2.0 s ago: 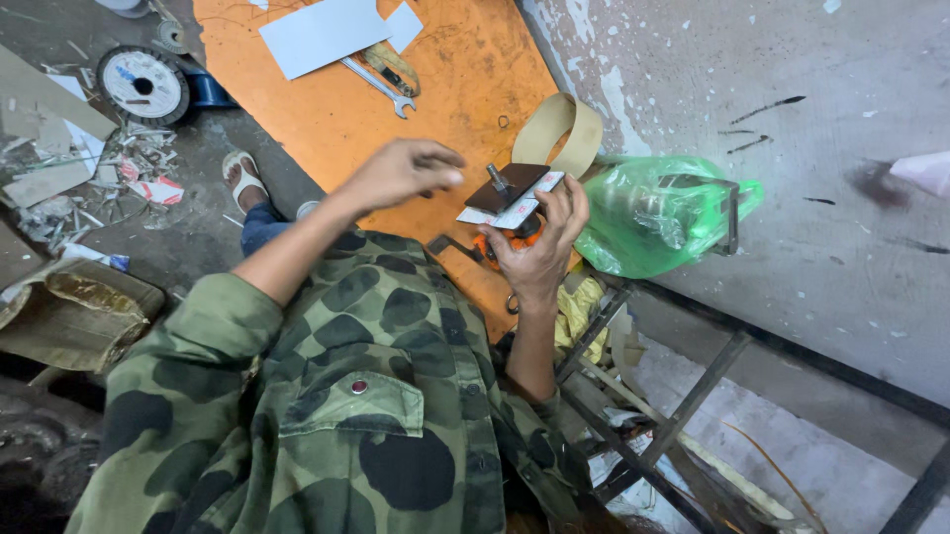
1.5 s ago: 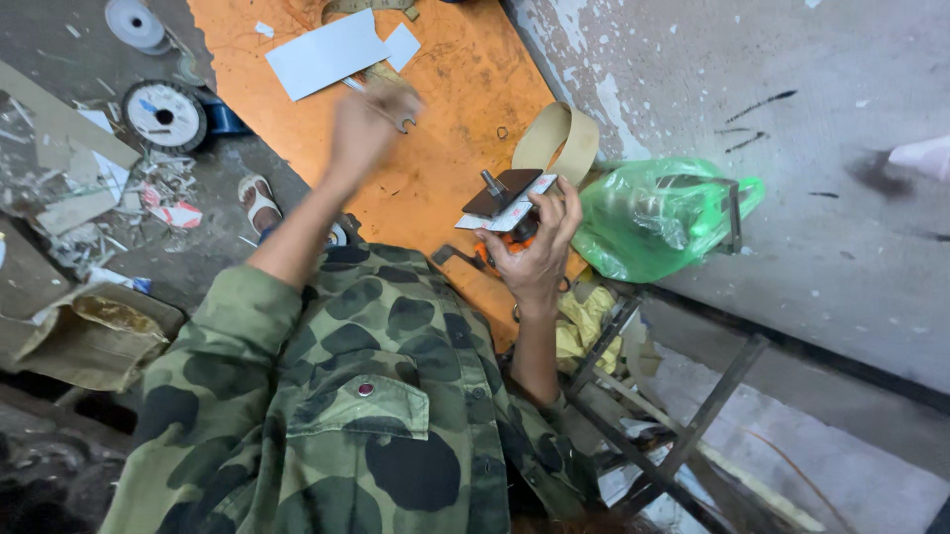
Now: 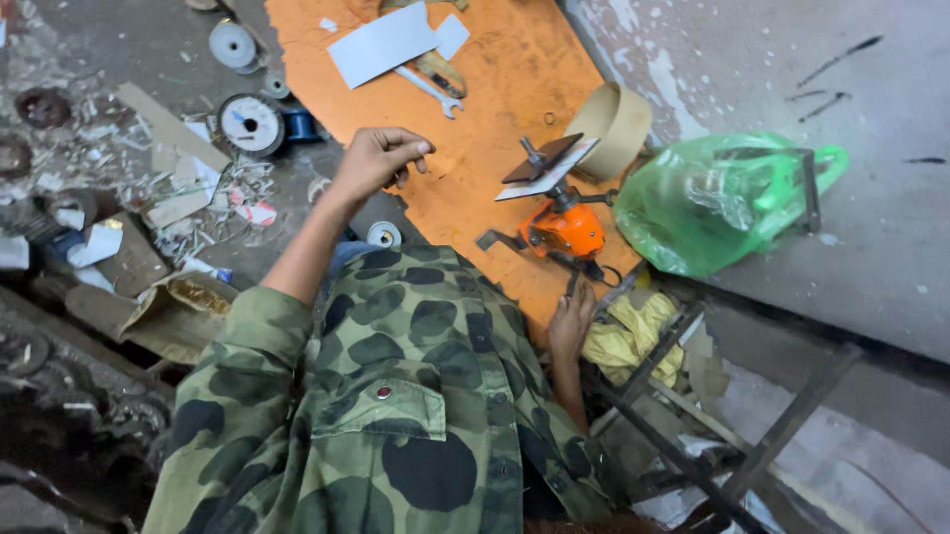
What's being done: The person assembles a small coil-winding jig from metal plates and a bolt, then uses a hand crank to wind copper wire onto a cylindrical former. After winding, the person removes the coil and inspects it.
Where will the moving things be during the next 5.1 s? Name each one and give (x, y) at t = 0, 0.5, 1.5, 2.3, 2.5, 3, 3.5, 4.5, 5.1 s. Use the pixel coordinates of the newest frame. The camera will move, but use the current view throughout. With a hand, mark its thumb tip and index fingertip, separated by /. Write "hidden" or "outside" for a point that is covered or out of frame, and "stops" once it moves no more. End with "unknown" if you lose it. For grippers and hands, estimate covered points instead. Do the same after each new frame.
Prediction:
scissors: (588, 270) (553, 302) (478, 264) (564, 284) (557, 274) (540, 252) stops
left hand: (424, 145)/(430, 152) (412, 158)/(418, 164) (403, 179)/(405, 181) (444, 227)/(441, 227) (485, 195)/(492, 196) (516, 155)/(514, 170) (514, 210)/(513, 229) (476, 253)/(466, 247) (483, 237)/(481, 228)
right hand: (562, 298)/(585, 281) (566, 283)/(595, 261) (467, 288)/(479, 241) (548, 310)/(575, 281) (529, 234)/(523, 239) (506, 182)/(505, 182) (479, 230)/(463, 227) (500, 225)/(493, 224) (487, 239)/(480, 239)

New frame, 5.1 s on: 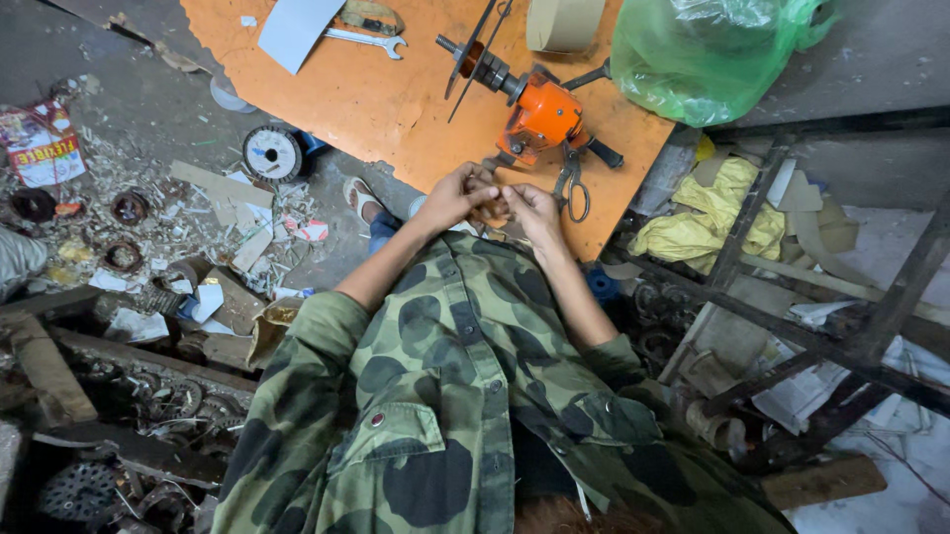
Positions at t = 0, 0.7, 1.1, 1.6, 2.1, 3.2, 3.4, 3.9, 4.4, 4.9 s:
dark square plate: (469, 52) (469, 52) (469, 52) (469, 52) (469, 52) (486, 49) (481, 50) (485, 51) (493, 32) (496, 32)
white printed square plate: (479, 61) (479, 61) (479, 61) (479, 61) (479, 61) (501, 45) (495, 57) (499, 65) (508, 27) (511, 32)
left hand: (496, 191)/(494, 182) (496, 202)/(500, 208) (490, 204)/(488, 212) (499, 214)/(495, 205) (528, 297)/(558, 272) (487, 100)/(467, 30) (475, 116)/(458, 53) (391, 158)/(391, 154) (508, 83)/outside (480, 83)/(469, 14)
right hand: (508, 191)/(502, 194) (483, 208)/(477, 204) (525, 185)/(509, 186) (507, 188)/(501, 189) (524, 206)/(522, 193) (504, 102)/(519, 55) (503, 99)/(528, 29) (496, 107)/(516, 70) (516, 95)/(514, 55) (519, 99)/(513, 91)

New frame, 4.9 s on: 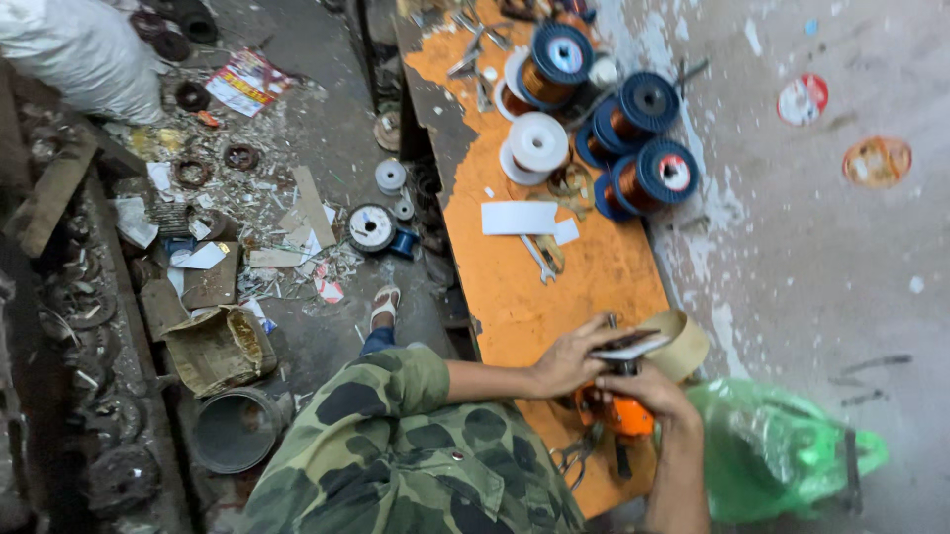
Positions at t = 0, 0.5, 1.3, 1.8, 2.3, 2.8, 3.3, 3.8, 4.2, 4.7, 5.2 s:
dark square plate: (623, 340) (618, 359) (613, 359) (615, 357) (623, 356) (612, 352) (622, 352) (613, 348) (618, 339) (623, 335) (603, 332)
white printed square plate: (632, 349) (623, 370) (614, 375) (614, 374) (616, 371) (615, 369) (619, 366) (615, 364) (619, 354) (619, 348) (600, 345)
small metal nut: (623, 345) (623, 345) (623, 345) (621, 350) (621, 346) (621, 343) (621, 339) (615, 334) (619, 329) (626, 320) (610, 321)
left hand: (598, 358)/(630, 326) (610, 375)/(630, 345) (591, 343)/(603, 332) (608, 318)/(619, 312) (620, 320)/(633, 322) (624, 330)/(632, 315) (616, 317)/(630, 320) (614, 312)/(625, 316) (630, 324)/(644, 315) (632, 313)/(643, 306) (622, 310)/(627, 307)
right hand: (601, 383)/(597, 373) (620, 380)/(642, 369) (600, 379)/(638, 352) (610, 364)/(638, 351) (611, 359)/(639, 348) (611, 358)/(640, 345) (611, 358)/(642, 346) (609, 355)/(639, 346) (611, 345)/(638, 335) (610, 338)/(636, 328) (601, 339)/(628, 327)

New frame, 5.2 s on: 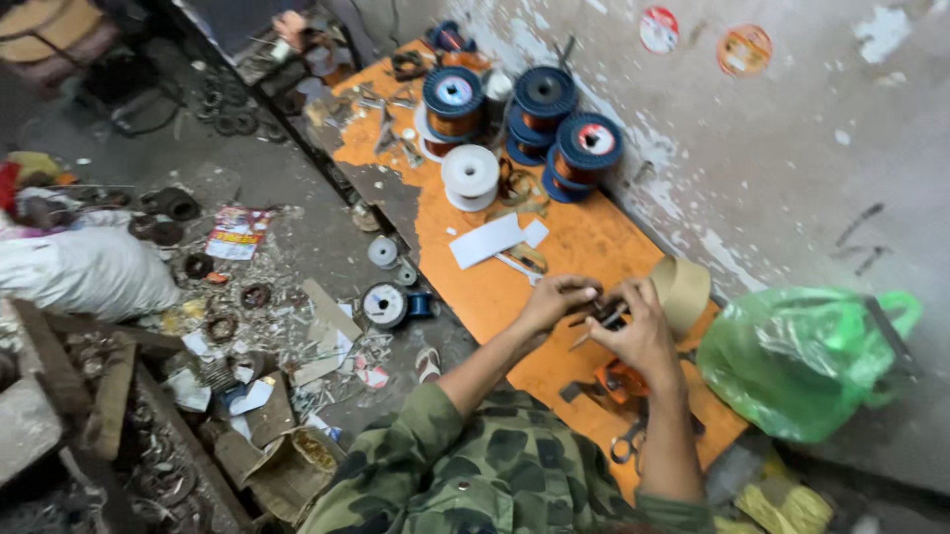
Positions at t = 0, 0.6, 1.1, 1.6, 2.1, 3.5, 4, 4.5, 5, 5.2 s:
dark square plate: (598, 311) (606, 309) (617, 301) (607, 301) (609, 317) (514, 325) (517, 332) (476, 289) stops
white printed square plate: (601, 325) (621, 307) (638, 288) (618, 284) (615, 310) (508, 312) (517, 332) (512, 318) stops
small metal nut: (591, 301) (592, 308) (517, 275) (500, 278) stops
left hand: (598, 286)/(604, 281) (598, 298)/(602, 289) (536, 275)/(535, 260) (570, 333)/(572, 311) (594, 361)/(597, 328) (527, 369)/(527, 363) (494, 332)/(495, 331) (455, 291)/(450, 288) (519, 342)/(516, 338) (520, 347)/(518, 341)
right hand: (591, 321)/(611, 298) (591, 336)/(612, 311) (593, 340)/(614, 316) (596, 340)/(619, 317) (620, 351)/(622, 315) (530, 359)/(525, 347) (529, 355)/(531, 351) stops

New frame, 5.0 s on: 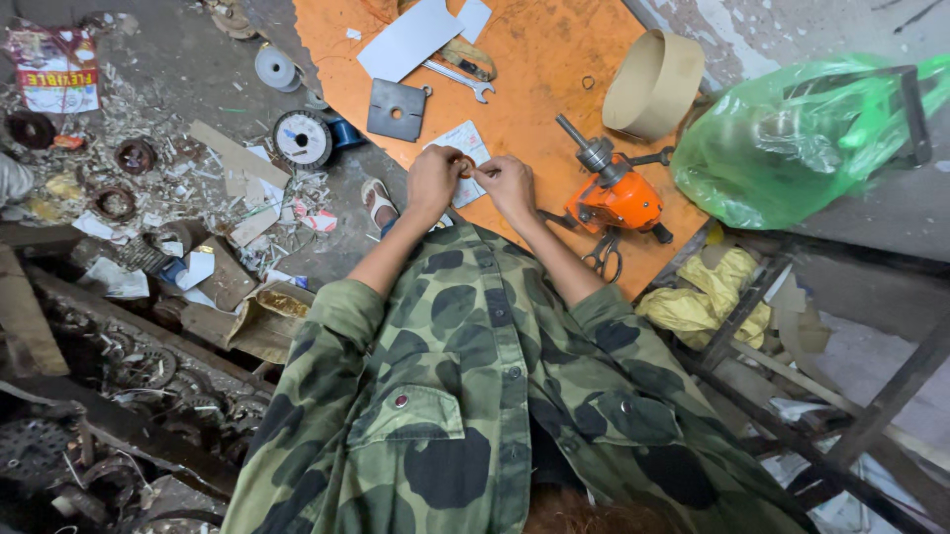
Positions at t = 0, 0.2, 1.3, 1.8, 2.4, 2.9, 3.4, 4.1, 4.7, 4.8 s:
small copper wire coil: (465, 166) (464, 167) (471, 196) (463, 191) (474, 198) (483, 197) (482, 192) (484, 176) (481, 223) (480, 231)
left hand: (465, 162)/(460, 157) (466, 168)/(463, 161) (477, 187)/(485, 182) (476, 181)/(480, 184) (490, 189)/(489, 193) (498, 185)/(500, 186) (496, 183)/(500, 181) (492, 163)/(497, 160) (487, 205)/(494, 201) (487, 217)/(493, 211)
right hand: (474, 172)/(481, 172) (474, 175)/(482, 175) (489, 189)/(493, 175) (500, 195)/(505, 186) (509, 162)/(515, 158) (518, 175)/(525, 169) (514, 183)/(518, 175) (512, 178)/(518, 171) (502, 206)/(496, 191) (498, 216)/(498, 201)

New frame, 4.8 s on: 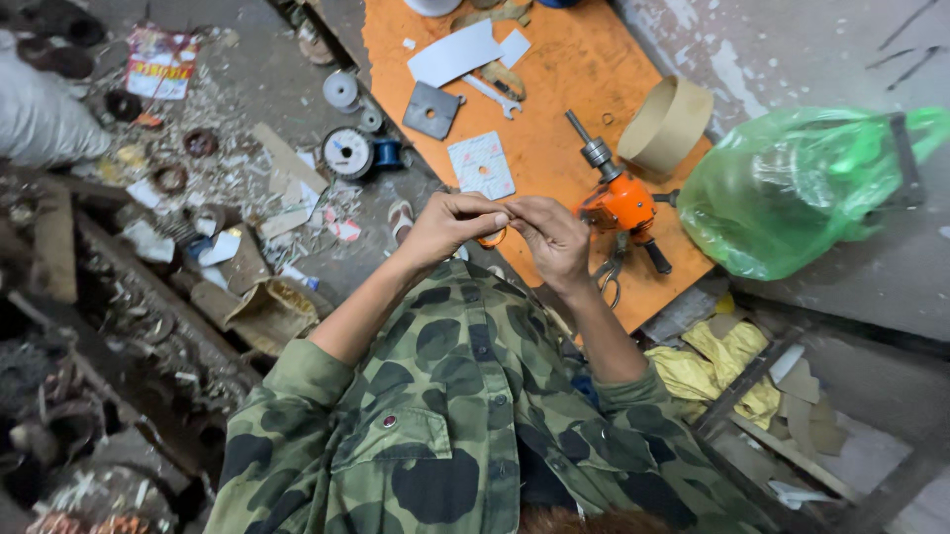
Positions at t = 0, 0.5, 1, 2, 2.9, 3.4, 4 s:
small copper wire coil: (491, 233) (472, 242) (430, 197) (280, 179) (207, 49) (186, 18) outside
left hand: (500, 219)/(507, 217) (477, 247)/(483, 227) (420, 207)/(421, 181) (268, 195)/(266, 173) (201, 67)/(181, 40) (186, 45)/(166, 17) (199, 20)/outside
right hand: (511, 220)/(513, 204) (495, 242)/(502, 232) (439, 222)/(459, 189) (297, 192)/(300, 171) (225, 61)/(216, 25) (194, 20)/outside outside

